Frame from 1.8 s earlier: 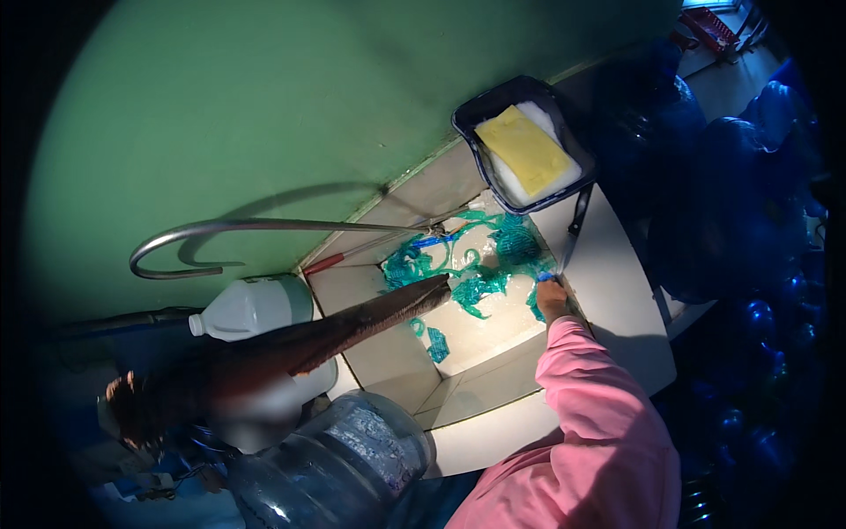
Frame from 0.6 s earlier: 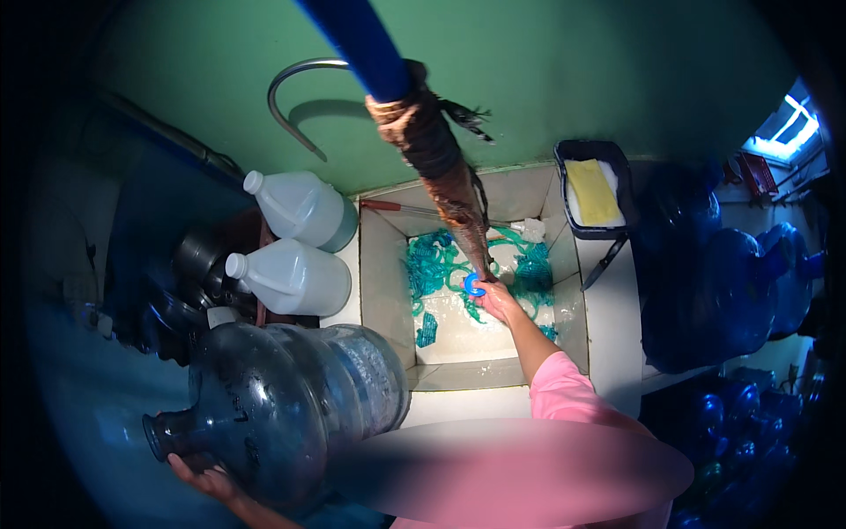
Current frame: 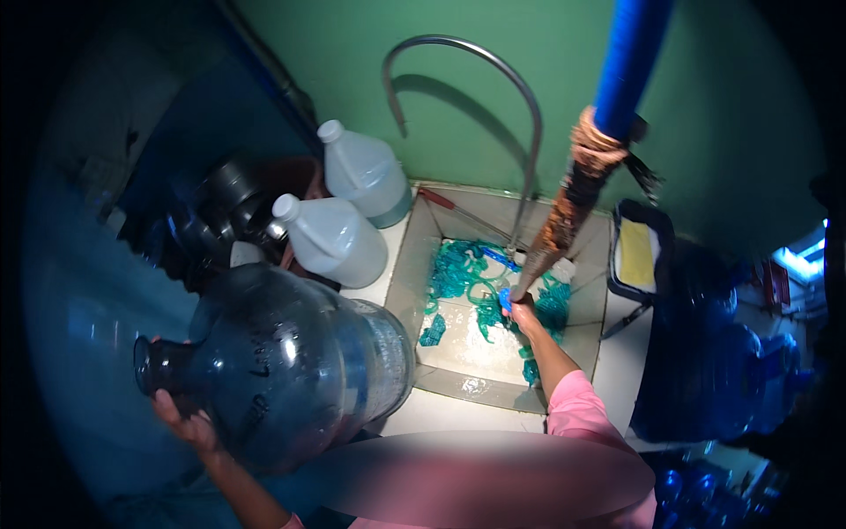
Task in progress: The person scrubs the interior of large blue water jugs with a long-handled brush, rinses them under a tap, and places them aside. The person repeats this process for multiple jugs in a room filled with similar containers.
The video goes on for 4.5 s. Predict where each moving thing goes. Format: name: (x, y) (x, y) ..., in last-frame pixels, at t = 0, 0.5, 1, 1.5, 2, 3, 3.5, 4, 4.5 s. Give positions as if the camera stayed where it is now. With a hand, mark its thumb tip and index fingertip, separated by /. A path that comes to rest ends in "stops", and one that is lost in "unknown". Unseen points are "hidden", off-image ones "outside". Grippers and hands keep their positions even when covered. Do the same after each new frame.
clear pale-blue water jug with black lettering: (291, 368) (280, 361) (297, 381) (326, 346) (352, 379) (767, 469) (786, 412) stops
blue jug cap: (506, 300) (499, 326) (127, 362) (169, 374) (258, 388) hidden (803, 401) (803, 401) hidden
left hand: (155, 394)/(154, 342) (191, 387)/(152, 335) (194, 357)/(142, 339) (192, 378)/(126, 345) (213, 445)/(157, 378) (450, 393)/(461, 372) (458, 393)/(469, 371) (527, 385)/(531, 368) (533, 410)/(542, 388)
right hand: (507, 295)/(504, 303) (503, 324)/(498, 318) (158, 380)/(142, 344) (169, 375)/(149, 357) (283, 441)/(246, 421) unknown

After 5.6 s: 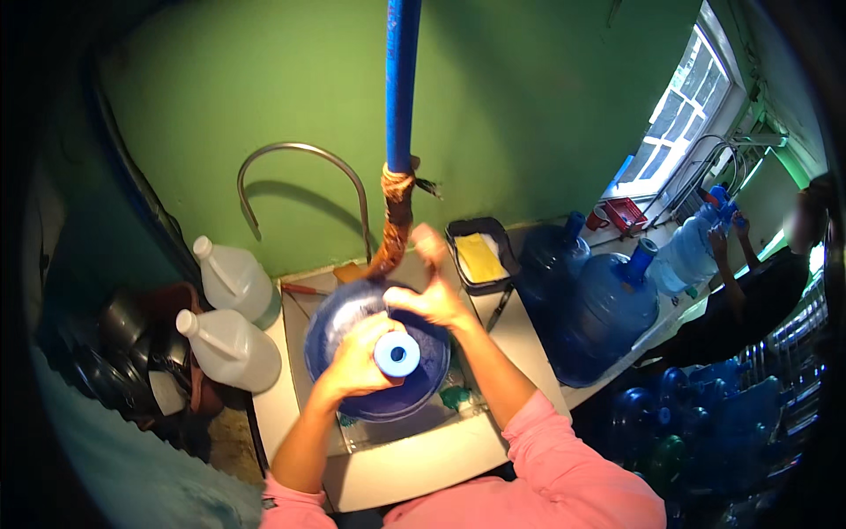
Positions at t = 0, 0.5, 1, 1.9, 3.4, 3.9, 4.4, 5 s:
dark blue water jug: (375, 346) (390, 375) (419, 371) (396, 390) (368, 391) (344, 389) (375, 367) (403, 371)
light-blue jug cap with center hole: (397, 353) (382, 350) (429, 355) (442, 396) (280, 389) (222, 404) hidden hidden
yellow sponge: (480, 258) (476, 257) (458, 282) (435, 359) (451, 369) (472, 272) (478, 257) (478, 257)
blue hose with brown cloth sleeve: (394, 235) (394, 235) (394, 235) (394, 235) (394, 235) (394, 235) (398, 261) (374, 278)
left hand: (400, 372)/(399, 337) (404, 353)/(385, 339) (437, 365)/(412, 342) (420, 387)/(405, 364) (317, 373)/(297, 362) (244, 390)/(242, 377) (366, 338)/(364, 327) (398, 350)/(384, 332)
right hand: (382, 291)/(406, 242) (476, 275)/(474, 245) (457, 300)/(451, 287) (425, 361)/(418, 353) (451, 350)/(444, 349) (470, 279)/(464, 271) (361, 331)/(371, 329) (343, 331)/(355, 344)

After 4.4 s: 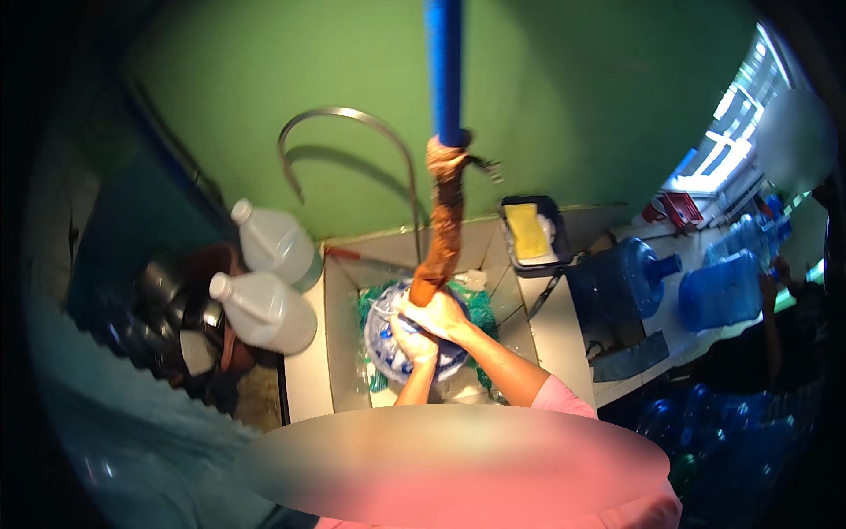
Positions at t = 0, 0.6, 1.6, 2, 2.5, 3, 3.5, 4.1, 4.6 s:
dark blue water jug: (412, 337) (432, 345) (437, 343) (438, 341) (445, 353) (442, 348) (454, 343) (439, 341) (442, 341)
blue hose with brown cloth sleeve: (444, 238) (413, 260) (414, 231) (433, 241) (459, 243) (428, 231) (427, 233) (413, 231) (430, 224)
left hand: (405, 311)/(404, 298) (436, 325)/(425, 304) (440, 340)/(419, 315) (428, 321)/(416, 306) (445, 296)/(432, 294) (411, 314)/(400, 295) (399, 316)/(393, 293) (422, 272)/(417, 276) (437, 282)/(429, 285)
right hand: (401, 303)/(411, 301) (381, 304)/(392, 316) (403, 312)/(419, 316) (401, 311)/(416, 303) (473, 264)/(469, 258) (401, 289)/(407, 281) (415, 315)/(414, 296) (389, 325)/(388, 300) (403, 329)/(404, 308)

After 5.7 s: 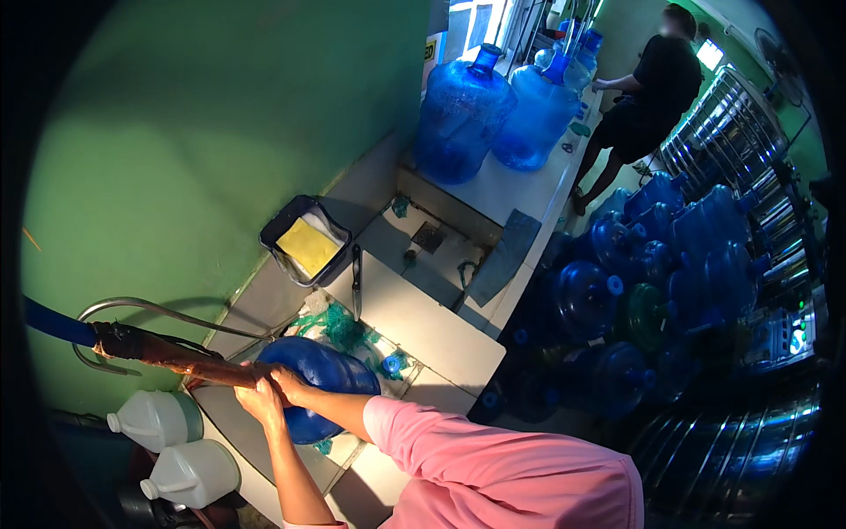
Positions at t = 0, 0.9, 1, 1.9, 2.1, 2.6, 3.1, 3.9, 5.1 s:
dark blue water jug: (315, 387) (317, 389) (317, 388) (315, 388) (315, 388) (315, 389) (307, 393) (311, 397) (195, 445)
blue hose with brown cloth sleeve: (185, 360) (189, 346) (187, 346) (189, 344) (189, 342) (188, 344) (209, 328) (208, 304) (116, 351)
left hand: (250, 367)/(249, 366) (255, 365)/(253, 365) (254, 366)/(253, 366) (257, 369)/(253, 365) (257, 372)/(253, 366) (256, 375)/(253, 368) (271, 371)/(261, 366) (196, 351)/(185, 341) outside/(118, 502)
right hand: (256, 379)/(250, 368) (262, 380)/(255, 364) (264, 384)/(258, 367) (261, 385)/(258, 368) (259, 385)/(256, 367) (261, 387)/(256, 366) (268, 386)/(265, 371) (284, 392)/(273, 371) (306, 396)/(306, 396)

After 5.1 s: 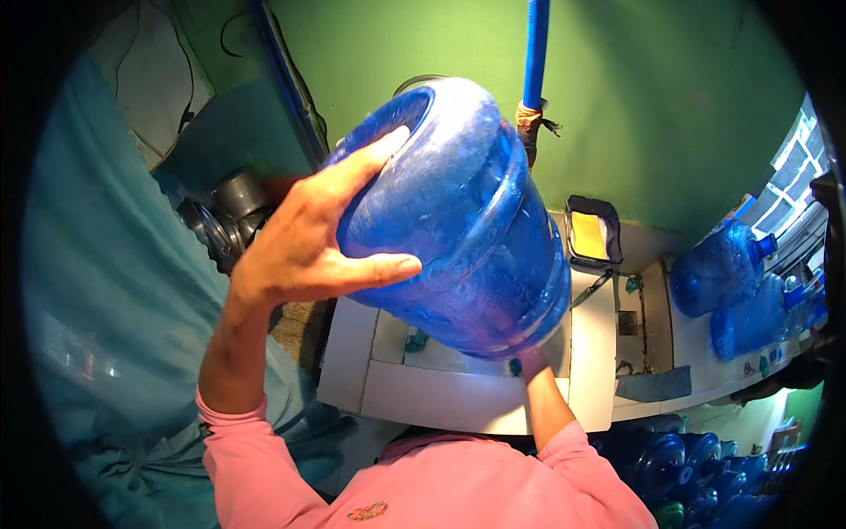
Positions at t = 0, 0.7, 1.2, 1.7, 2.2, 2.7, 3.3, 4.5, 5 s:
dark blue water jug: (452, 225) (425, 201) (411, 194) (449, 250) (507, 315) (493, 304) (492, 311) (489, 285) (491, 294)
blue hose with brown cloth sleeve: (527, 136) (527, 136) (527, 136) (527, 136) (527, 136) (520, 162) (516, 185) (522, 181) (522, 172)
left hand: (409, 268)/(401, 148) (371, 263)/(416, 99) (359, 280)/(408, 97) (411, 368)/(426, 212) (495, 250)/(484, 226) (488, 147)/(499, 148) (511, 239)/(515, 232) (507, 200)/(511, 191) (529, 212)/(511, 173)
right hand: (517, 301)/(505, 302) (451, 301)/(447, 304) (441, 306)/(437, 308) (489, 318)/(475, 323) (515, 286)/(529, 280) (475, 257)/(493, 243) (480, 262)/(496, 250) (482, 244)/(493, 230) (508, 213)/(504, 207)

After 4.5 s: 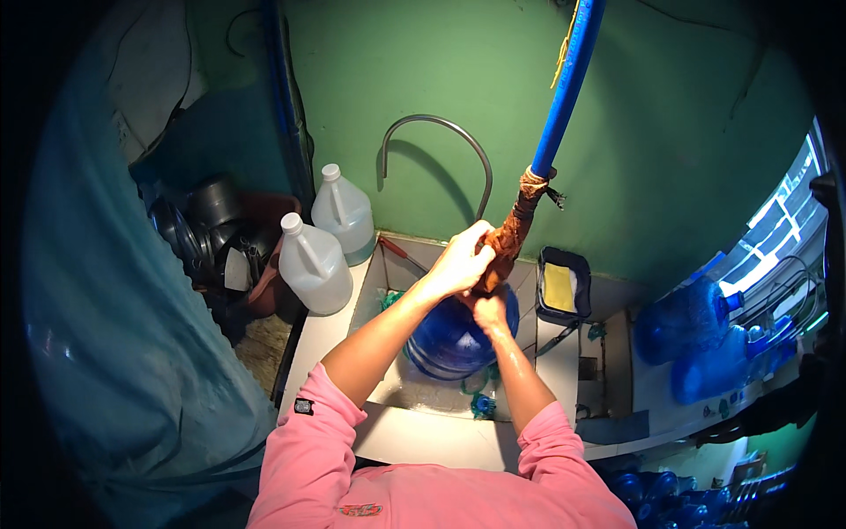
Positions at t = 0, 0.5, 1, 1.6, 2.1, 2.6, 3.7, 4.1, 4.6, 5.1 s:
dark blue water jug: (459, 331) (461, 340) (452, 325) (445, 341) (442, 340) (477, 351) (343, 337) (325, 337) (324, 335) (349, 331)
light-blue jug cap with center hole: (484, 406) (484, 406) (484, 406) (484, 406) (484, 406) (484, 406) (484, 406) (475, 402) (465, 396) (459, 323)
left hand: (488, 252)/(493, 243) (510, 268)/(497, 226) (517, 267)/(502, 254) (498, 286)/(481, 277) (418, 235)/(403, 198) (362, 336)/(360, 304) (295, 401)/(270, 321) (278, 418)/(241, 320) (287, 418)/(237, 325) (316, 411)/(280, 316)
right hand: (455, 289)/(467, 276) (486, 262)/(482, 255) (516, 286)/(506, 268) (449, 320)/(457, 283) (493, 315)/(504, 302) (669, 337)/(656, 324) (382, 381)/(380, 390) (471, 409)/(474, 406) (455, 401)/(465, 396) (459, 322)/(450, 318)

